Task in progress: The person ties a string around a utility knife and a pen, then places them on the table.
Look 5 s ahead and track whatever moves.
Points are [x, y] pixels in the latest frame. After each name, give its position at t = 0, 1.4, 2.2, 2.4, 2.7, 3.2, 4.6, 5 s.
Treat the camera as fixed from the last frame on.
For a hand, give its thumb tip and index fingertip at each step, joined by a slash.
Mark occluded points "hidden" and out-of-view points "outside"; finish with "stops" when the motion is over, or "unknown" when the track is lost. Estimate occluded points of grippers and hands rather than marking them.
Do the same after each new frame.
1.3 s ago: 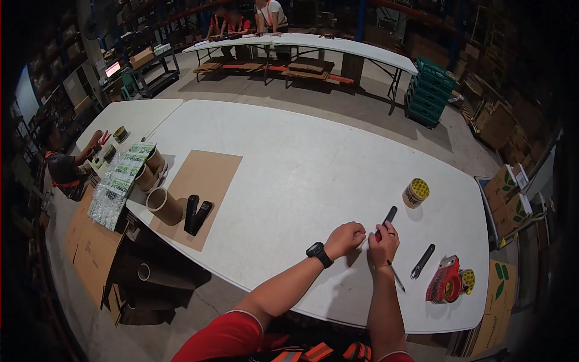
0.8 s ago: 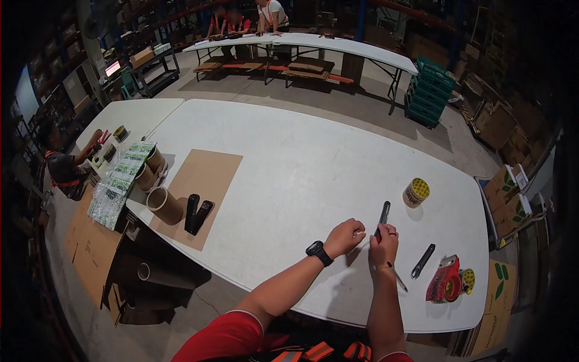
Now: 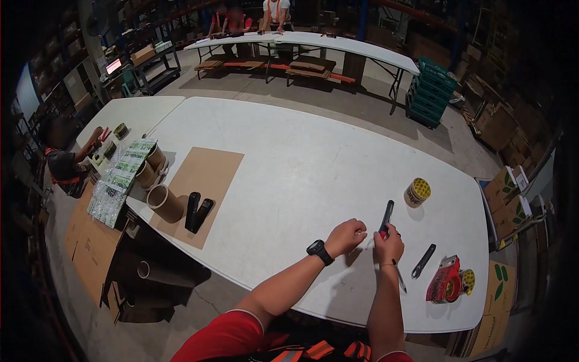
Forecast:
left hand: [365, 234]/[362, 231] [383, 347]/[445, 333] [413, 300]/[438, 269] [402, 287]/[427, 267] [402, 273]/[429, 282] [384, 309]/[425, 275] [394, 329]/[434, 262] [392, 319]/[427, 239]
right hand: [377, 234]/[388, 225] [350, 219]/[365, 206] [350, 222]/[361, 208] stops

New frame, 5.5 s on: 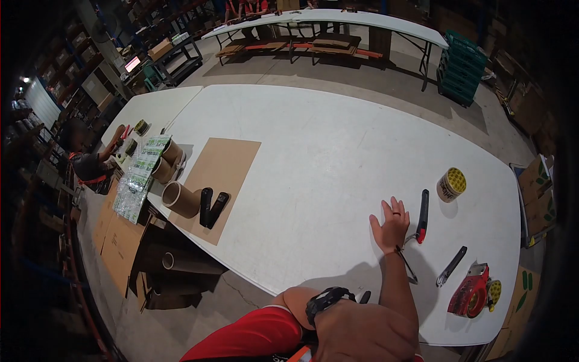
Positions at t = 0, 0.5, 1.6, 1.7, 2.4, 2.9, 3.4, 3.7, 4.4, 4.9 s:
left hand: outside outside outside outside [372, 243]/[377, 202] [243, 230]/[235, 208] [243, 217]/[233, 202] [246, 214]/[238, 199] unknown

